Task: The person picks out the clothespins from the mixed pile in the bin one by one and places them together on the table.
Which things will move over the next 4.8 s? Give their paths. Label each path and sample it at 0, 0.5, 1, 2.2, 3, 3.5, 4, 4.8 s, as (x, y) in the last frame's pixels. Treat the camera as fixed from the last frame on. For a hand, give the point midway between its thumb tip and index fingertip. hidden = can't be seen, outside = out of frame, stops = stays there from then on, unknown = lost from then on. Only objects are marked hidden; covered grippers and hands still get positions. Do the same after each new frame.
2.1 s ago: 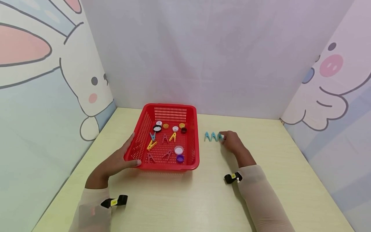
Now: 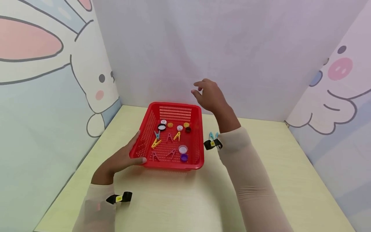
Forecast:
blue clothespin: (157, 135) (157, 135) (157, 135) (157, 135) (158, 134) (159, 129) (158, 118) (170, 93)
right hand: (192, 88) (171, 92) (159, 112) (159, 140) (157, 137) (158, 134) (156, 121) (168, 92)

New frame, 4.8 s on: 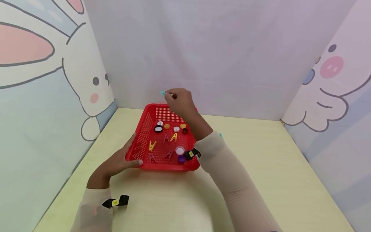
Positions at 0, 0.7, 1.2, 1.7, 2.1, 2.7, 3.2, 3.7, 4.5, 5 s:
blue clothespin: (164, 94) (191, 107) hidden hidden hidden hidden (208, 145) stops
right hand: (163, 93) (193, 107) (207, 116) (210, 132) (207, 141) (205, 147) (207, 150) (207, 151) (210, 145) (208, 136)

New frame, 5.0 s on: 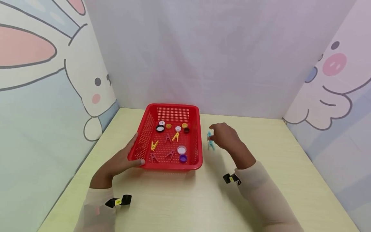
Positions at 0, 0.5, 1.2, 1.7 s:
right hand: (209, 135) (202, 116) (177, 100) (172, 111)

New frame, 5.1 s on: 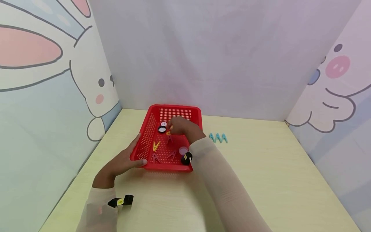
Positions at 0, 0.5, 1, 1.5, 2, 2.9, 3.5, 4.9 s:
yellow clothespin: (169, 133) (169, 127) (168, 117) (173, 111) (190, 114) (221, 135) (222, 140) (221, 146)
right hand: (169, 135) (171, 132) (166, 122) (170, 114) (188, 118) (219, 136) (221, 144) (218, 149)

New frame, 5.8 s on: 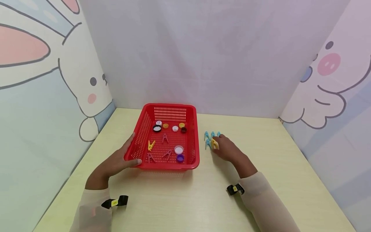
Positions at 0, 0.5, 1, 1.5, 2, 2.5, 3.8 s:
right hand: (213, 146) (213, 139) (203, 121) (187, 110) (168, 105) (155, 110) (143, 130)

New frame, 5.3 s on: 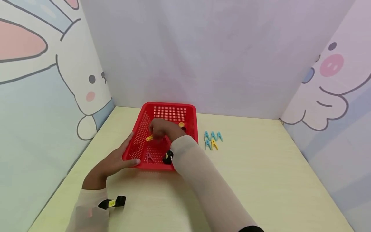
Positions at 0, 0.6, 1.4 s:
yellow clothespin: (150, 138) (149, 133) (152, 108)
right hand: (150, 139) (149, 137) (150, 110)

